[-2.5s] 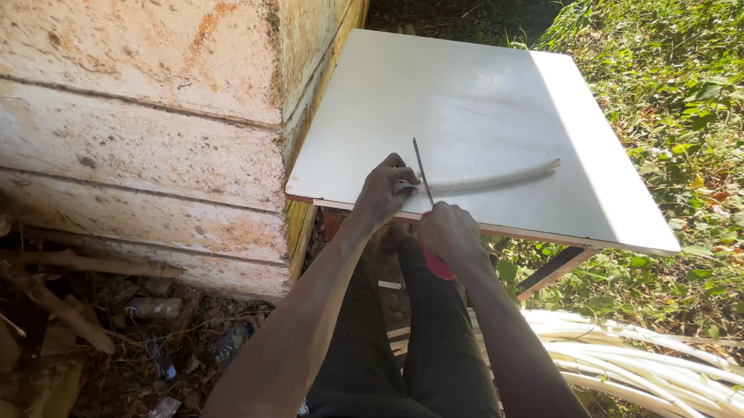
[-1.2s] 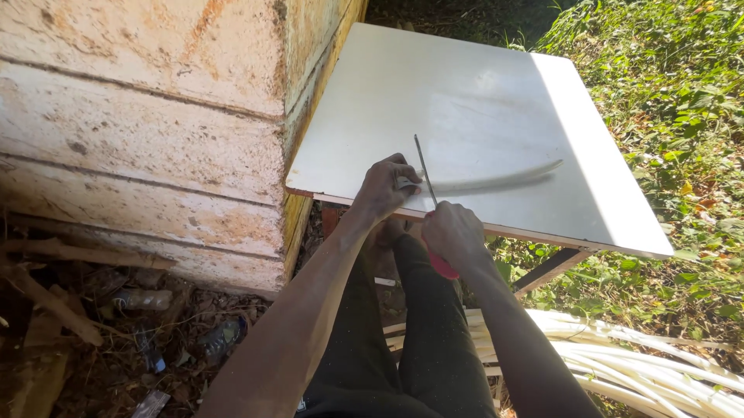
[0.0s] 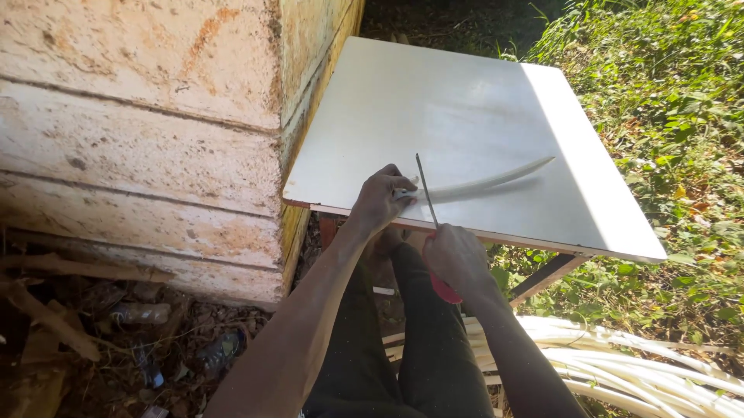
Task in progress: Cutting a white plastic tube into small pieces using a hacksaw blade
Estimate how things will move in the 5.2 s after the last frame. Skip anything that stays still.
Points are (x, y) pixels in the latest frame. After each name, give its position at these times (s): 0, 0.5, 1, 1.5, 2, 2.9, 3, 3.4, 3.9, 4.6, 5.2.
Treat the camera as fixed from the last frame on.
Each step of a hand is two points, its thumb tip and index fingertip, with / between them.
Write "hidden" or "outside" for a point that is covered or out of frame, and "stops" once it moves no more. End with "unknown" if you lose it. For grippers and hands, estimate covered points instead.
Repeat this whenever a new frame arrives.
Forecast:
hacksaw blade with red handle: (434, 216) (432, 210) (432, 212) (435, 228) (448, 235) (444, 208) (446, 220) (447, 218) (450, 232) (443, 209) (451, 244)
curved white plastic tube: (479, 185) (482, 195) (482, 198) (484, 201) (501, 216) (501, 211) stops
left hand: (412, 199)/(417, 192) (415, 201)/(420, 199) (417, 203)/(419, 199) (416, 207)/(420, 203) (436, 221)/(436, 215) stops
right hand: (434, 241)/(439, 249) (434, 228)/(438, 240) (431, 237)/(438, 240) (434, 260)/(441, 272) (447, 265)/(451, 276) (440, 232)/(445, 238) (444, 244)/(449, 254) (443, 244)/(449, 251) (449, 261)/(454, 274) (439, 233)/(446, 244) (453, 278)/(460, 288)

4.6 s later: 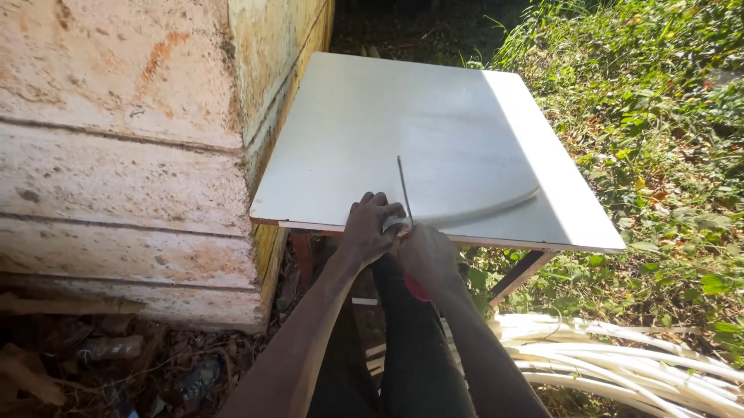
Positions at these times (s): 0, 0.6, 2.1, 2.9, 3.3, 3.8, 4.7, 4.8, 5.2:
hacksaw blade with red handle: (409, 215) (419, 249) (415, 272) (432, 228) (429, 240) (428, 241) (424, 243) (426, 246) (427, 257)
left hand: (402, 227)/(401, 224) (401, 222)/(402, 219) (476, 236)/(494, 217) (538, 307)/(549, 276) (470, 362)/(477, 346) (472, 392)/(482, 394) (459, 380)/(474, 373) (418, 297)/(434, 289) (406, 235)/(402, 224)
right hand: (407, 239)/(415, 249) (423, 283)/(432, 291) (419, 283)/(421, 288) (447, 293)/(441, 292) (425, 262)/(420, 268) (422, 260)/(415, 268) (426, 265)/(423, 273) (426, 276)/(422, 289) (418, 298)/(435, 300)

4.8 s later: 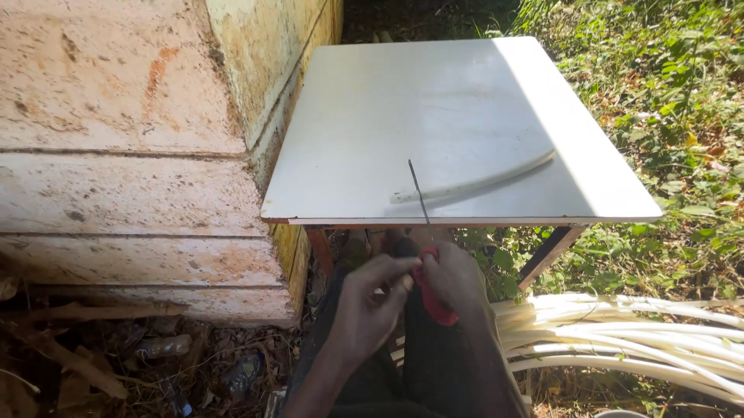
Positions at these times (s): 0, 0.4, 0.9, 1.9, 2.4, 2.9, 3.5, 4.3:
hacksaw blade with red handle: (428, 226) (428, 237) (424, 234) (408, 201) (414, 215) (422, 228) (429, 238) (424, 232)
left hand: (408, 277)/(425, 268) (409, 217)/(404, 207) (408, 210)/(406, 203) (402, 207)/(402, 206) (401, 207)/(403, 205) (405, 204)/(407, 201) stops
right hand: (429, 257)/(428, 270) (421, 279)/(440, 280) (430, 266)/(436, 273) (408, 219)/(413, 230) (414, 236)/(422, 245) (424, 249)/(429, 259) (435, 263)/(443, 272) (432, 263)/(440, 272)

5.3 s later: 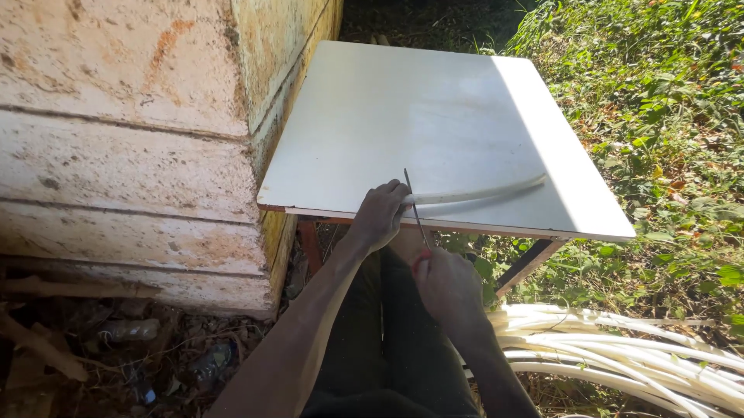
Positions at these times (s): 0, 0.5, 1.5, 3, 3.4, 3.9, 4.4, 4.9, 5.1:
hacksaw blade with red handle: (421, 232) (421, 230) (415, 206) (413, 215) (416, 227) (420, 232) (418, 239) (421, 229) (412, 206)
curved white plastic tube: (475, 194) (476, 187) (473, 188) (476, 196) (470, 188) (471, 177) stops
right hand: (422, 261)/(430, 272) (426, 256)/(430, 271) (419, 224)/(420, 235) (413, 237)/(415, 248) (417, 257)/(424, 264) (418, 269)/(423, 274) (420, 277)/(421, 284) (422, 260)/(428, 267) (410, 232)/(416, 238)

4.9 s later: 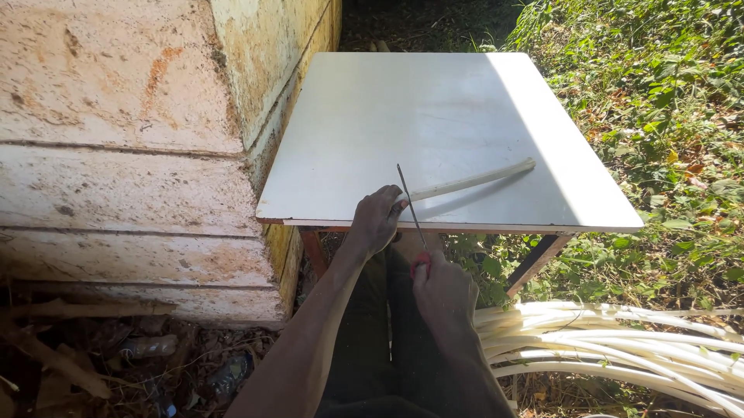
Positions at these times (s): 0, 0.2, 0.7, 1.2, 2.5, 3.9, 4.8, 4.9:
hacksaw blade with red handle: (420, 233) (410, 211) (408, 206) (406, 210) (502, 201) (444, 178) stops
curved white plastic tube: (468, 182) (464, 183) (462, 182) (452, 178) (546, 235) (460, 190) stops
left hand: (407, 198)/(402, 202) (406, 199)/(400, 202) (407, 198)/(399, 204) (404, 196)/(396, 202) (389, 182)/(388, 192) (392, 190)/(401, 179) (389, 199)/(399, 182) (388, 197)/(402, 184)
right hand: (423, 265)/(430, 272) (409, 237)/(417, 243) (409, 230)/(415, 237) (407, 234)/(414, 243) (488, 220)/(497, 226) (453, 198)/(448, 188) stops

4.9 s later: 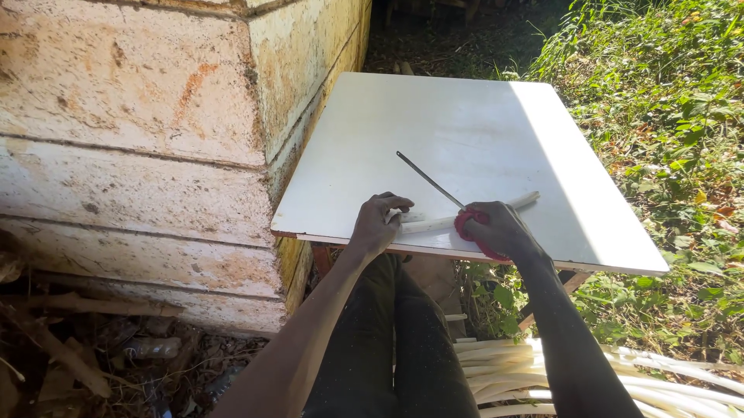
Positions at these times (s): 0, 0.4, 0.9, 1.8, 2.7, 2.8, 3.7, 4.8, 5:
hacksaw blade with red handle: (459, 204) (460, 203) (459, 206) (456, 208) (437, 242) (435, 242) (432, 240) (434, 239) (428, 229)
left hand: (399, 217)/(414, 205) (416, 224)/(419, 203) (416, 230)/(418, 215) (416, 231)/(421, 214) (415, 231)/(419, 224) stops
right hand: (464, 224)/(459, 215) (464, 225)/(459, 216) (461, 224)/(458, 216) (453, 230)/(453, 228) (442, 260)/(445, 268) (440, 260)/(443, 269) (436, 258)/(441, 267) (436, 255)/(442, 263) (428, 242)/(435, 252)

